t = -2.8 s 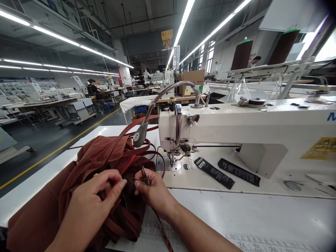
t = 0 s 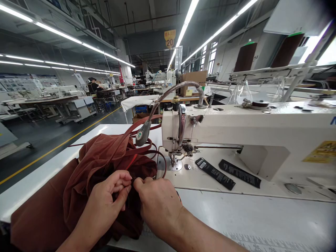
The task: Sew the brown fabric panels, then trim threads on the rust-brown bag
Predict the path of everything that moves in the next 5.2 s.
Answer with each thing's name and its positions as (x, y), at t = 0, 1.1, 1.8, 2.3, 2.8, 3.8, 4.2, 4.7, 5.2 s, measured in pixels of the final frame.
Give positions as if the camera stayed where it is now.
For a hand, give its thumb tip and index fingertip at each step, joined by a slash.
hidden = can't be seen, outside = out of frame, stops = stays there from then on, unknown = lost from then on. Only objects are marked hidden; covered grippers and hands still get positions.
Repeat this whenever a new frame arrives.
metal thread snips: hidden (146, 188) (151, 184) (150, 184) (149, 184) (151, 182) (145, 181) (139, 191) (139, 187)
left hand: (131, 184)/(130, 179) (132, 185)/(133, 177) (128, 183)/(130, 174) (134, 186)/(134, 179) (132, 184)/(125, 188) (136, 180)/(135, 173) (134, 182)/(131, 183) (133, 181)/(134, 180) (133, 181)/(134, 179)
right hand: (145, 193)/(139, 192) (142, 191)/(140, 192) (143, 185)/(144, 188) (138, 185)/(139, 187) (143, 186)/(145, 188) (143, 185)/(146, 188) (141, 186)/(144, 189) (144, 199)/(141, 201) (149, 196)/(142, 194)

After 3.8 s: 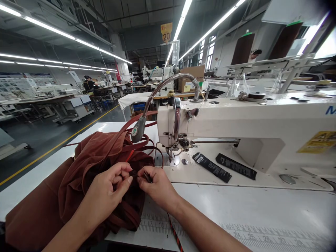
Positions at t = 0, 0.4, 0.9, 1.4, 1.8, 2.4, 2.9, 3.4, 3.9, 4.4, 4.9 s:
metal thread snips: (148, 177) (142, 176) (136, 186) (136, 182) (134, 180) (134, 183) (133, 183) (139, 181) (146, 171) (134, 178) (140, 172)
left hand: (132, 175)/(131, 169) (130, 178)/(128, 178) (129, 176)/(130, 175) (129, 177)/(131, 175) (129, 176)/(130, 174) (129, 177)/(129, 174) (128, 176)/(129, 174) (130, 180)/(131, 173) (126, 180)/(129, 171) (126, 174)/(128, 173) (125, 174)/(125, 172)
right hand: (139, 180)/(142, 183) (138, 181)/(141, 184) (141, 194)/(138, 195) (146, 191)/(139, 189) (147, 190)/(137, 188) (145, 192)/(137, 188) (145, 194)/(137, 191) (136, 182)/(137, 187) (140, 172)/(141, 177) (136, 181)/(133, 180) (137, 175)/(138, 178)

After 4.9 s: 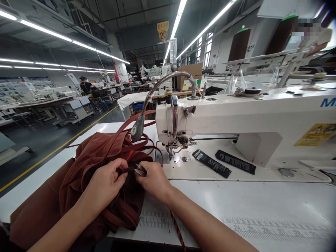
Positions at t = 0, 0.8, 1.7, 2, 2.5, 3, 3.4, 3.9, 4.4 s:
metal thread snips: (140, 171) (137, 177) (132, 176) (144, 171) (136, 172) (133, 172) (141, 169) (138, 172) (133, 182)
left hand: (126, 173)/(126, 171) (125, 174)/(130, 170) (125, 176)/(130, 169) (123, 175)/(128, 169) (126, 170)/(129, 162) (119, 175)/(119, 174) (119, 176)/(130, 171) (127, 179)/(126, 181) (125, 177)/(127, 178)
right hand: (138, 174)/(139, 177) (138, 182)/(139, 176) (142, 183)/(134, 182) (141, 175)/(140, 177) (133, 173)/(133, 175) (139, 178)/(136, 176) (135, 173)/(139, 175) (140, 176)/(138, 175) (135, 186)/(137, 179)

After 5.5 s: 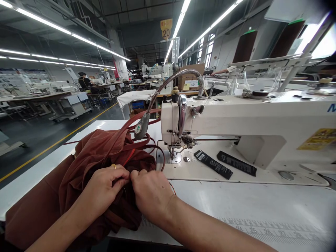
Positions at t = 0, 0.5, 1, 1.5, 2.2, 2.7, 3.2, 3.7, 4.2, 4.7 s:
metal thread snips: hidden hidden hidden hidden hidden (141, 173) (138, 167) (141, 162) (140, 177) (134, 178)
left hand: (128, 178)/(129, 183) (129, 177)/(129, 183) (126, 176)/(127, 176) (126, 177)/(126, 182) (126, 177)/(127, 179) (126, 177)/(125, 182) (125, 182)/(121, 189) (130, 181)/(124, 187) (129, 180)/(129, 180) (128, 180)/(127, 178)
right hand: (142, 183)/(136, 183) (143, 185)/(136, 183) (143, 182)/(137, 181) (143, 184)/(137, 182) (142, 183)/(136, 181) (137, 178)/(142, 170) (136, 168)/(141, 171) (136, 163)/(144, 167) (137, 182)/(143, 175) (144, 183)/(139, 182)

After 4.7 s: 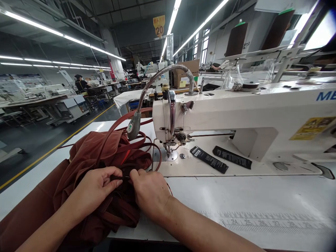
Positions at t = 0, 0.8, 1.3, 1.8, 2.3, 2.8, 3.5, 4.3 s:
metal thread snips: (129, 177) (132, 169) (133, 165) (136, 161) (135, 162) (134, 162) (142, 164) (146, 165)
left hand: (123, 180)/(122, 178) (121, 180)/(123, 179) (125, 179)/(122, 180) (120, 177)/(121, 171) (121, 179)/(118, 183) (123, 183)/(121, 183) (121, 172)/(125, 164) (128, 175)/(127, 176)
right hand: (139, 182)/(134, 182) (133, 183)/(130, 181) (124, 171)/(131, 175) (130, 166)/(134, 168) (130, 165)/(135, 168) (131, 165)/(135, 166) (139, 166)/(138, 168) (137, 169)/(137, 167)

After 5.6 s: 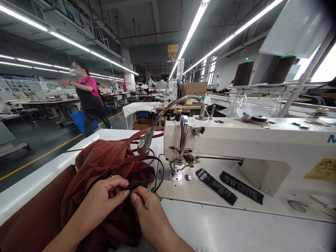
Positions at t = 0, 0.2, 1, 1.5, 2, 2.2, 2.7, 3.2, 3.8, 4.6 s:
rust-brown fabric bag with straps: (89, 196) (90, 195) (89, 196) (88, 197) (90, 197) (90, 198) (90, 198) (89, 199) (89, 200) (86, 202)
metal thread snips: hidden hidden hidden (141, 186) (147, 185) (145, 184) (143, 192) (148, 186) (145, 189) (140, 187)
left hand: (129, 189)/(129, 189) (130, 189)/(130, 190) (129, 190)/(128, 194) (127, 189)/(129, 182) (131, 190)/(131, 182) (132, 189)/(130, 185) (130, 186)/(130, 183) (131, 189)/(130, 186) (130, 190)/(131, 186) (127, 185)/(125, 184)
right hand: (133, 195)/(133, 204) (133, 194)/(134, 203) (132, 192)/(135, 203) (137, 187)/(137, 193) (142, 187)/(141, 188) (141, 186)/(140, 187) (132, 191)/(136, 200) (139, 192)/(139, 195) (137, 195)/(136, 196) (134, 196)/(133, 198)

